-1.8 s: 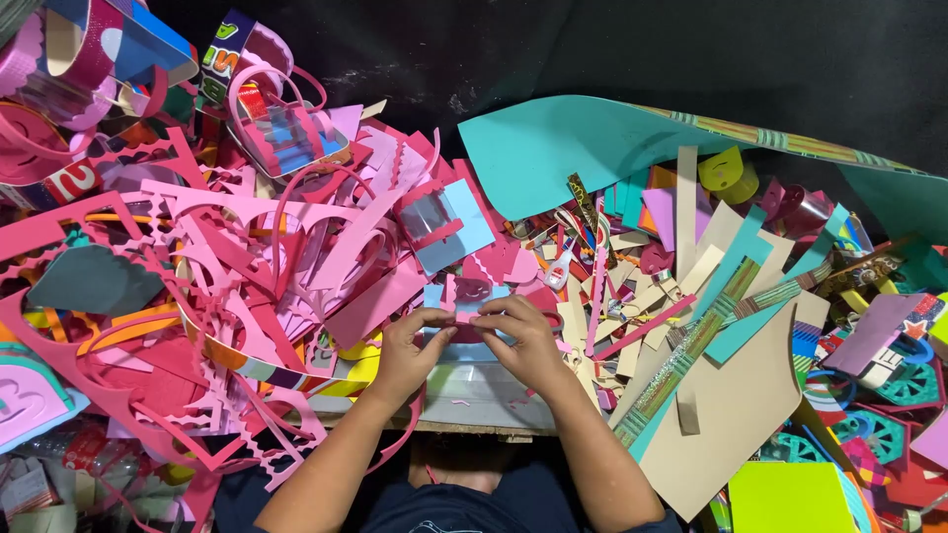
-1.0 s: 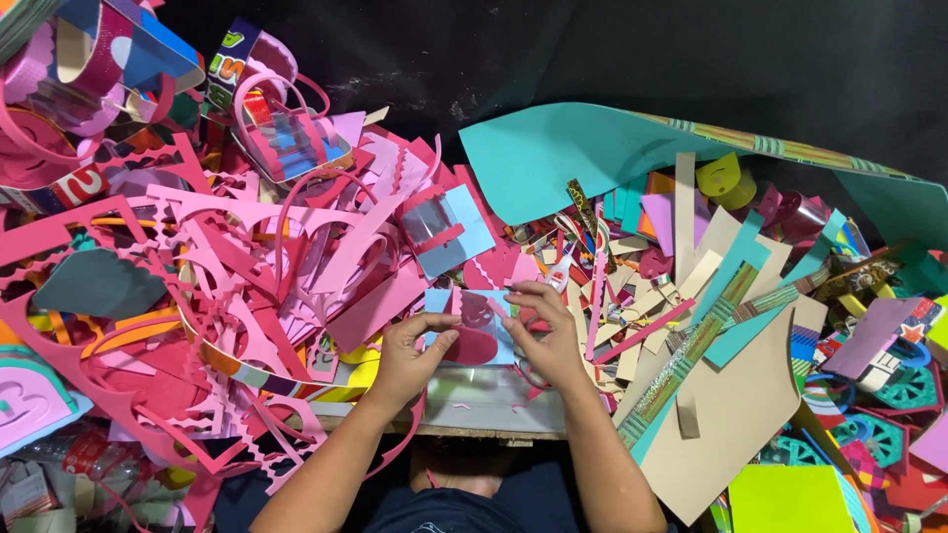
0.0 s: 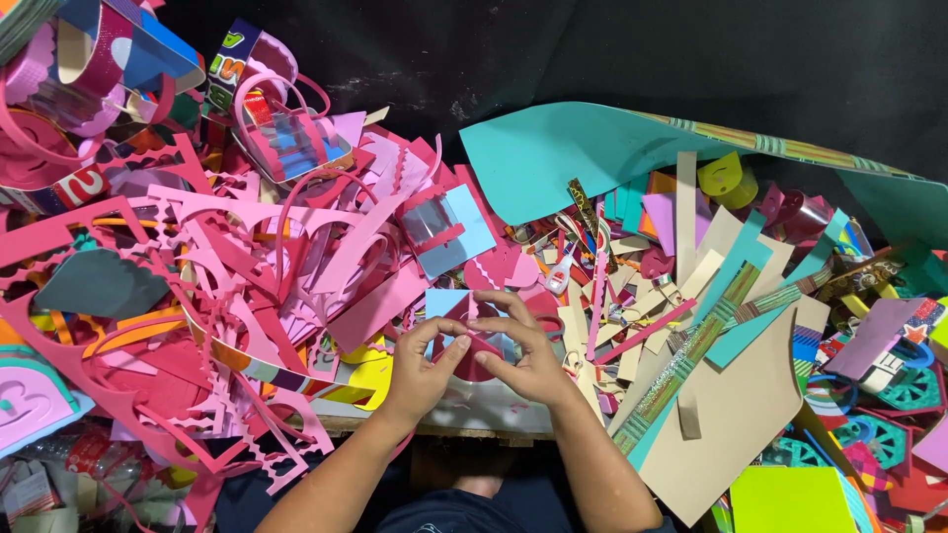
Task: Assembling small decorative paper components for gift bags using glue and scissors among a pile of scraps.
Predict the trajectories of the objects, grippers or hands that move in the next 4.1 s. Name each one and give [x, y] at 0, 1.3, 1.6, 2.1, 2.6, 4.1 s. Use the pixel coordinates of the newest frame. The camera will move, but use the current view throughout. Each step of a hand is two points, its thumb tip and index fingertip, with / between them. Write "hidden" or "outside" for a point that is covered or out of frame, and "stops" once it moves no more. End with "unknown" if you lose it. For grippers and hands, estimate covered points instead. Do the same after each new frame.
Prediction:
clear plastic mini bag with pink foam sides: [477, 339] [470, 341] [469, 343] [473, 340] [477, 342] [447, 305]
narrow light pink foam strip: hidden [559, 371] [561, 372] [565, 372] [568, 373] [526, 353]
left hand: [465, 337]/[469, 338] [460, 332]/[462, 332] [460, 331]/[463, 331] [468, 332]/[471, 330] [469, 327]/[469, 323] [480, 338]/[437, 291]
right hand: [472, 355]/[467, 327] [458, 359]/[458, 322] [457, 359]/[459, 319] [473, 350]/[469, 319] [475, 345]/[473, 315] [548, 274]/[569, 261]

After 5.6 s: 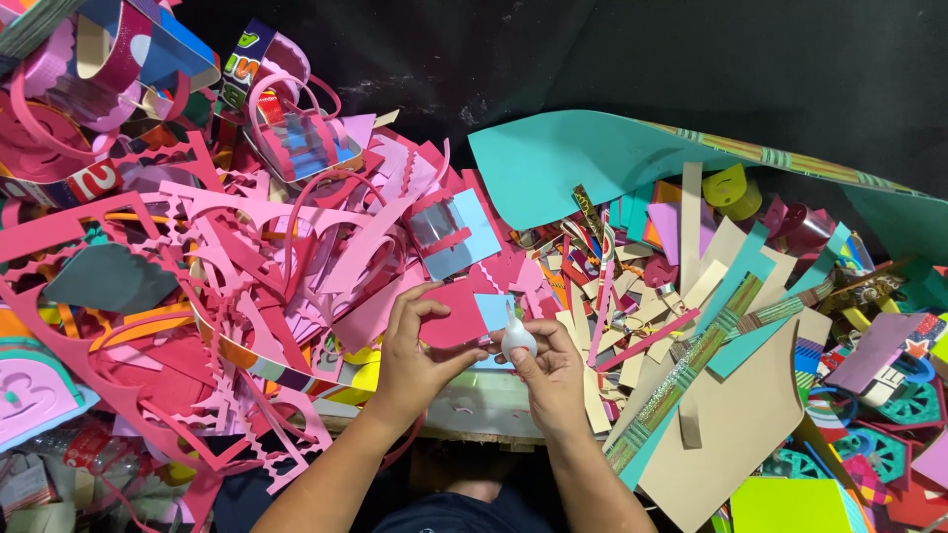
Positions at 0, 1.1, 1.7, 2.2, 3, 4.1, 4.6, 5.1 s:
small white glue bottle: [517, 336] [566, 367] [562, 369] [559, 370] [564, 371] [535, 346] [525, 357] [526, 364]
left hand: [487, 353]/[446, 311] [486, 360]/[436, 313] [480, 360]/[434, 314] [483, 358]/[447, 316] [480, 354]/[442, 317] [465, 355]/[461, 331] [463, 355]/[464, 342] [464, 354]/[455, 337]
right hand: [514, 347]/[520, 326] [558, 377]/[582, 368] [553, 381]/[579, 370] [552, 378]/[575, 371] [556, 377]/[582, 372] [532, 359]/[543, 345] [520, 370]/[536, 361] [520, 375]/[539, 368]

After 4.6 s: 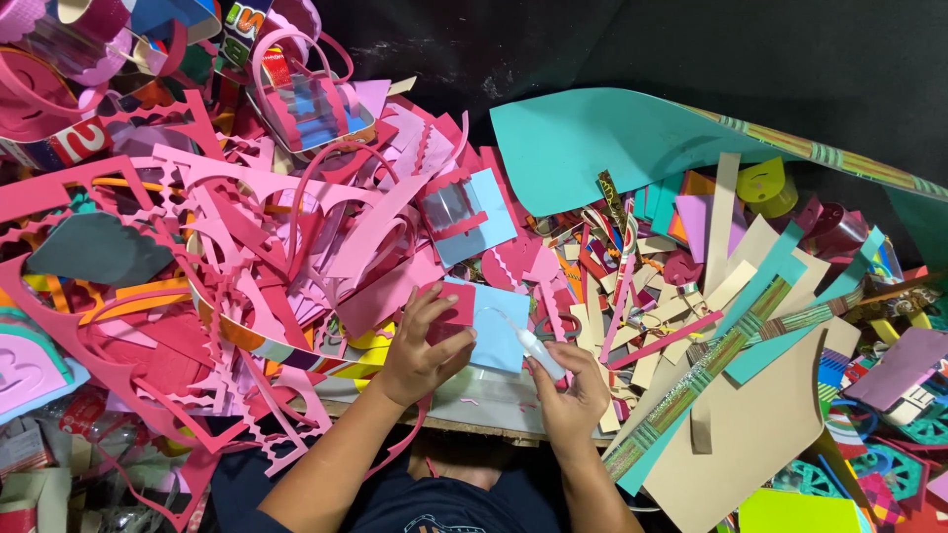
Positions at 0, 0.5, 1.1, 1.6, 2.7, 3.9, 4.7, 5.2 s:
small white glue bottle: [539, 352] [540, 360] [534, 363] [536, 366] [572, 288] [567, 279] stops
left hand: [473, 344]/[474, 331] [473, 342]/[465, 325] [470, 338]/[464, 333] [471, 336]/[464, 334] [472, 331]/[441, 301] [463, 322]/[445, 302] [468, 336]/[461, 324] [481, 351]/[445, 310]
right hand: [532, 364]/[550, 355] [532, 368]/[552, 363] [527, 373]/[546, 367] [529, 374]/[547, 368] [563, 296]/[579, 298] [465, 318]/[466, 314] [479, 330]/[480, 312] [491, 342]/[491, 331]

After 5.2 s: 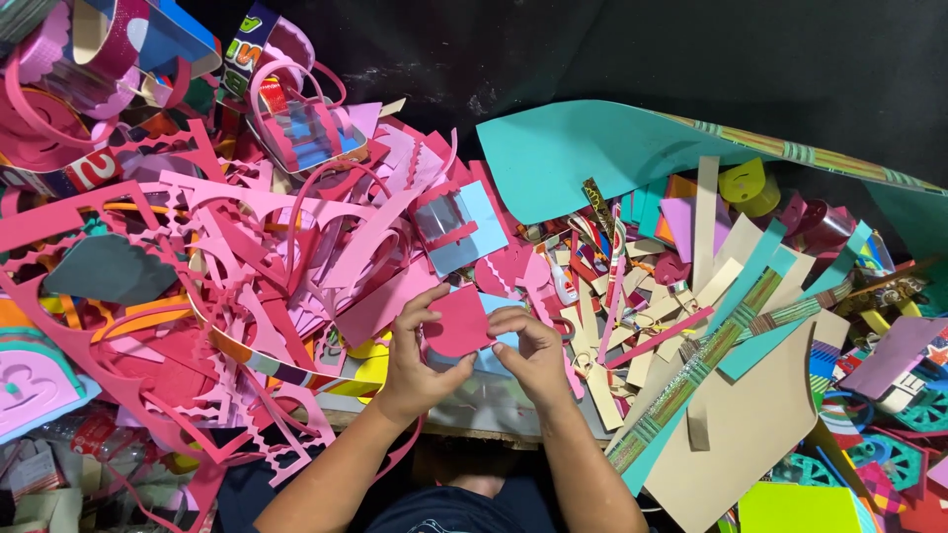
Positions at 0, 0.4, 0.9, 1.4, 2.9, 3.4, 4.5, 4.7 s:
clear plastic mini bag with pink foam sides: [456, 323] [457, 330] [459, 330] [454, 322] [480, 317] [493, 330] [450, 286] [461, 291]
narrow light pink foam strip: [547, 321] [547, 321] [547, 321] [547, 321] [547, 321] hidden [564, 339] [553, 328]
left hand: [477, 355]/[440, 315] [477, 359]/[440, 322] [482, 364]/[437, 312] [480, 350]/[430, 303] [454, 335]/[434, 290] [476, 349]/[470, 352] [427, 293]/[429, 287] [447, 302]/[442, 291]
right hand: [487, 347]/[487, 335] [489, 352]/[490, 342] [488, 353]/[490, 342] [477, 349]/[490, 311] [492, 353]/[530, 281] [501, 349]/[531, 282] [551, 333]/[559, 327] [545, 336]/[552, 325]

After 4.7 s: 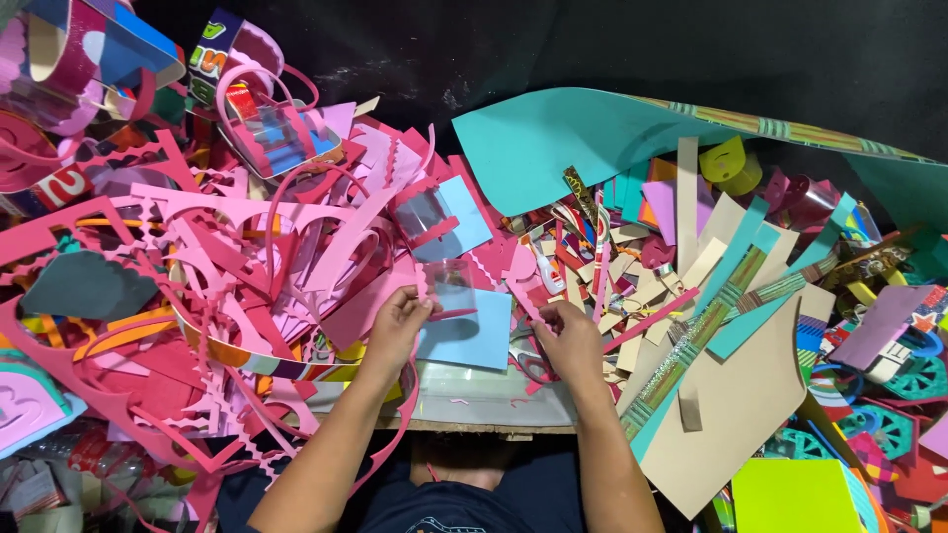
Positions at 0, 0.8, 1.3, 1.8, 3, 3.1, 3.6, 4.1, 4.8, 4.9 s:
clear plastic mini bag with pink foam sides: [446, 289] [463, 306] [465, 307] [466, 307] [464, 311] [465, 311] [469, 320] stops
narrow light pink foam strip: [533, 318] [454, 320] [449, 316] [450, 316] [456, 304] [457, 302] [457, 323] stops
left hand: [433, 301]/[427, 290] [426, 313]/[437, 303] [440, 325]/[443, 310] [442, 323]/[446, 310] [446, 312]/[444, 295] [449, 315]/[448, 300] [454, 328]/[461, 317] [456, 326]/[457, 312] [460, 327]/[469, 314] [459, 327]/[468, 313]
right hand: [533, 328]/[540, 316] [501, 330]/[489, 326] [501, 331]/[488, 328] [502, 331]/[487, 326] [490, 325]/[495, 321] [492, 322]/[496, 315] [484, 325]/[479, 319] stops

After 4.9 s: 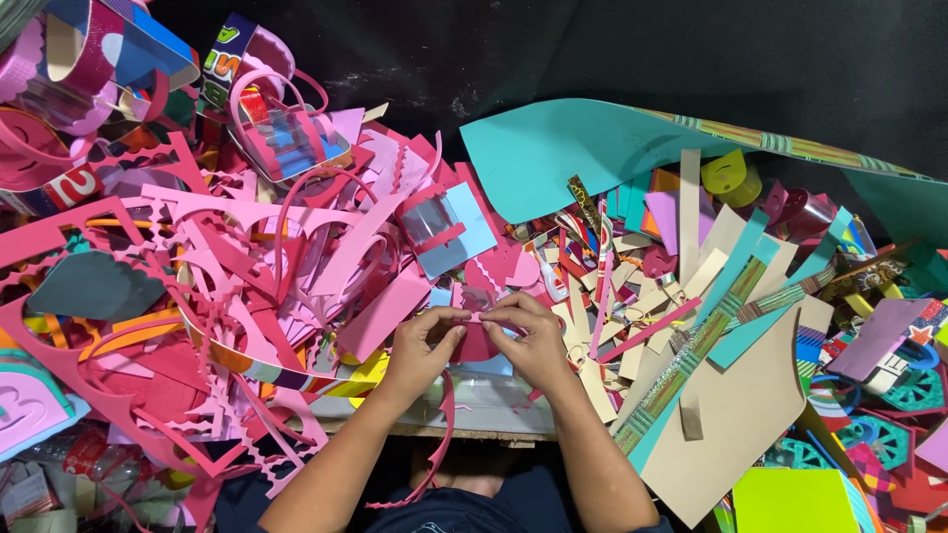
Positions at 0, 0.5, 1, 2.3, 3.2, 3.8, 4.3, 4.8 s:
clear plastic mini bag with pink foam sides: [474, 326] [472, 325] [466, 317] [477, 295] [476, 295] [474, 295] [458, 294] [392, 282]
narrow light pink foam strip: [476, 317] [477, 310] [472, 297] [480, 268] [479, 269] [477, 268] [479, 268] [484, 314]
left hand: [462, 329]/[471, 315] [454, 324]/[459, 311] [449, 315]/[448, 300] [460, 314]/[445, 293] [459, 316]/[445, 296] [457, 316]/[443, 297] [458, 316]/[439, 289] [433, 306]/[431, 288]
right hand: [486, 324]/[481, 320] [493, 324]/[493, 315] [493, 332]/[499, 329] [500, 321]/[507, 307] [493, 337]/[500, 321] [496, 334]/[500, 324] [515, 316]/[511, 307] [526, 321]/[522, 315]

